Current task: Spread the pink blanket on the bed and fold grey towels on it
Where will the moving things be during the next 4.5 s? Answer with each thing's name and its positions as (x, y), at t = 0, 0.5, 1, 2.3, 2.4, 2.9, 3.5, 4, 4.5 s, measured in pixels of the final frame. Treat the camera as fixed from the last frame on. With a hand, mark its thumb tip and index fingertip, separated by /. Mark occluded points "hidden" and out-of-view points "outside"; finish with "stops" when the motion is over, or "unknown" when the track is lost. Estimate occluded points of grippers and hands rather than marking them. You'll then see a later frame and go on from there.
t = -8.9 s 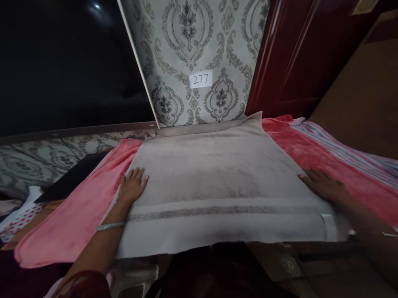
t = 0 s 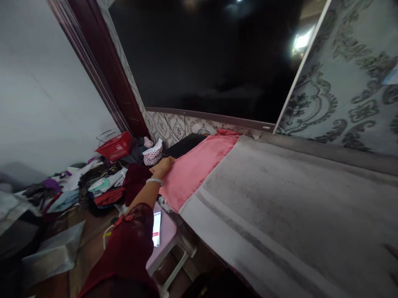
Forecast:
grey towel: (292, 211) (292, 211) (292, 211) (292, 211) (292, 211) (292, 211) (292, 211) (292, 211) (305, 219)
pink fleece blanket: (196, 167) (188, 165) hidden (179, 157) stops
left hand: (176, 162)/(172, 163) (163, 160)/(161, 166) unknown

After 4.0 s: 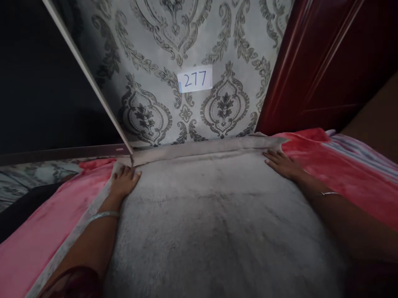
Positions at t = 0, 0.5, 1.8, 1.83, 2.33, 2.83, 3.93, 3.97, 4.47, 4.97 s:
grey towel: (205, 223) (205, 222) (216, 224) (216, 224) (222, 240) (217, 293) stops
left hand: (138, 173)/(136, 167) (136, 176)/(129, 170) (80, 258)/(83, 234) (76, 264)/(79, 239) outside outside/(120, 267) outside/(213, 297) outside outside/(87, 284) outside/(95, 268)
right hand: (265, 159)/(263, 153) (262, 158)/(263, 156) outside/(381, 234) outside/(387, 238) outside outside/(308, 251) outside/(327, 261) outside/(306, 262) outside/(245, 279) outside/(229, 269)

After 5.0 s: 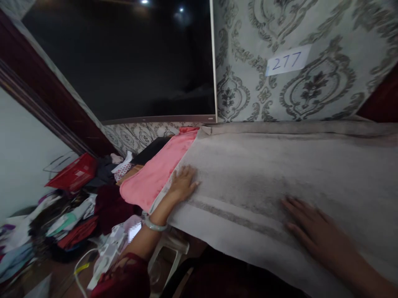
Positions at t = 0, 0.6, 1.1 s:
left hand: (197, 182)/(195, 169) (205, 162)/(206, 155) (190, 156)/(188, 150)
right hand: (283, 223)/(276, 201) (315, 186)/(308, 173) outside

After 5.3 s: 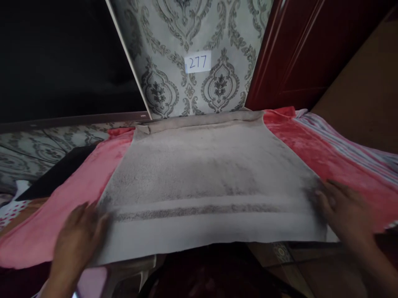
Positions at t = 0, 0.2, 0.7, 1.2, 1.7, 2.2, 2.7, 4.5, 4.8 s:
right hand: (315, 191)/(314, 181) (275, 193)/(271, 177) (240, 177)/(234, 166) (225, 174)/(220, 164) (228, 172)/(223, 162) (242, 152)/(242, 147) (271, 148)/(277, 145) unknown

